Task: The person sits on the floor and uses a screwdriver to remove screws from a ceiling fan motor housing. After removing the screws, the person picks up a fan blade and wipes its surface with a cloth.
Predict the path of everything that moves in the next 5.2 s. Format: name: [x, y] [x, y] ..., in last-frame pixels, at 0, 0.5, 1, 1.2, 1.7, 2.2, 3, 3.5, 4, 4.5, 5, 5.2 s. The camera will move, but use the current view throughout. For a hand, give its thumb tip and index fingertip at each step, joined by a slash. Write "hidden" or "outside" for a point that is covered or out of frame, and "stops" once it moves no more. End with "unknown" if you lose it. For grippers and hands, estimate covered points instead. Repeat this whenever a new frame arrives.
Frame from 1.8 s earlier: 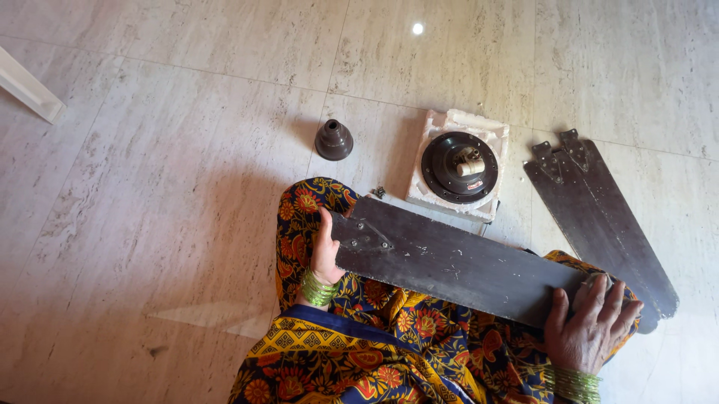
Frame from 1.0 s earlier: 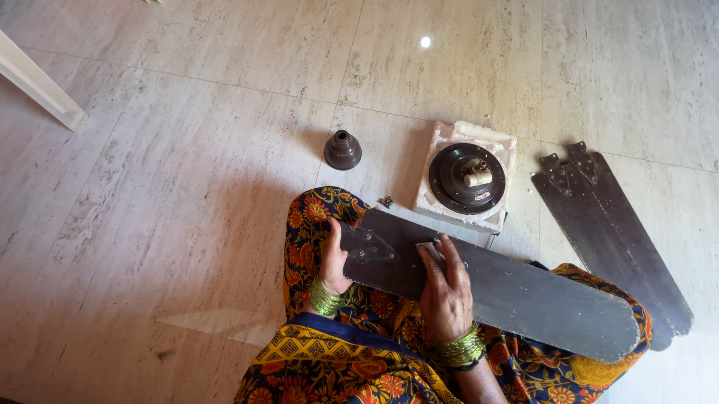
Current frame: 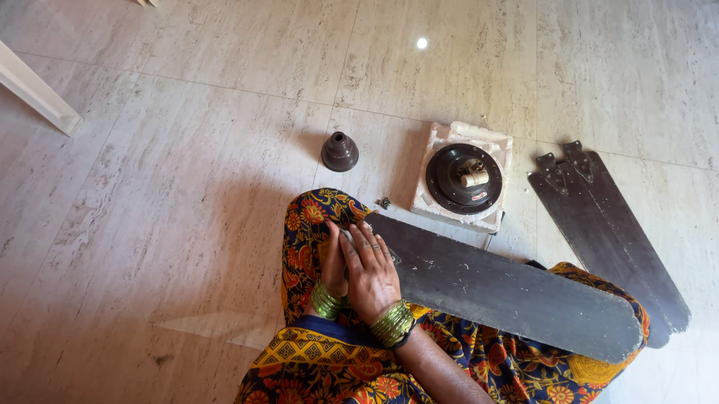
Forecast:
dark brown ceiling fan blade: [493, 292] [478, 284] [479, 279] [481, 277] [476, 282] [482, 284] [483, 283] [483, 282] [487, 282] [481, 281] stops
small whitish wiping cloth: [426, 266] [426, 270] [601, 307] [598, 298] [497, 254] [398, 220] [352, 230] [367, 248] [461, 266] [554, 302] [615, 300] [605, 293]
left hand: [326, 224]/[364, 221] [322, 204]/[367, 199] [328, 199]/[370, 194] [329, 201]/[370, 194] [329, 202]/[371, 196] [328, 203]/[370, 196] [327, 202]/[369, 197] [325, 201]/[365, 193] stops
right hand: [357, 262]/[346, 231] [437, 300]/[419, 273] [591, 323]/[596, 307] [587, 313]/[593, 296] [483, 269]/[495, 250] [376, 248]/[400, 215] [312, 284]/[342, 234] [335, 300]/[362, 251] [417, 297]/[456, 260] [509, 315]/[556, 296] [570, 305]/[618, 297] [559, 299]/[609, 288]

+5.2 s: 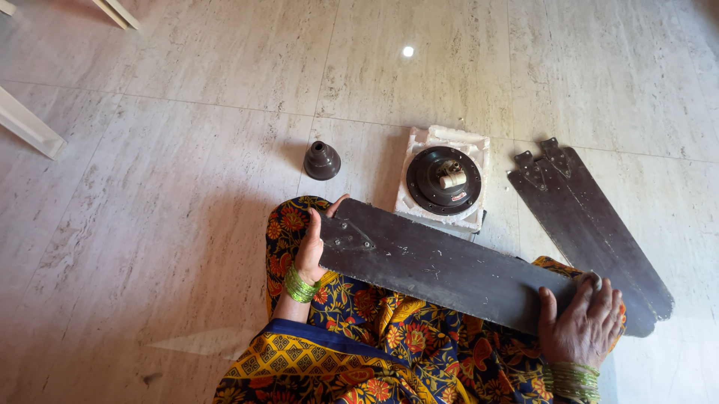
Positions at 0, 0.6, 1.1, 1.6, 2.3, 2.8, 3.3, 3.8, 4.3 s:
small whitish wiping cloth: [589, 282] [465, 239] [386, 215] [350, 212] [376, 233] [361, 260] [364, 256] [527, 283] [532, 273]
right hand: [544, 290]/[593, 277] [430, 264]/[466, 232] [354, 255]/[388, 211] [321, 260]/[352, 210] [341, 280]/[369, 230] [333, 313]/[353, 260] [340, 305]/[357, 255] [487, 307]/[529, 278] [493, 293]/[535, 265]

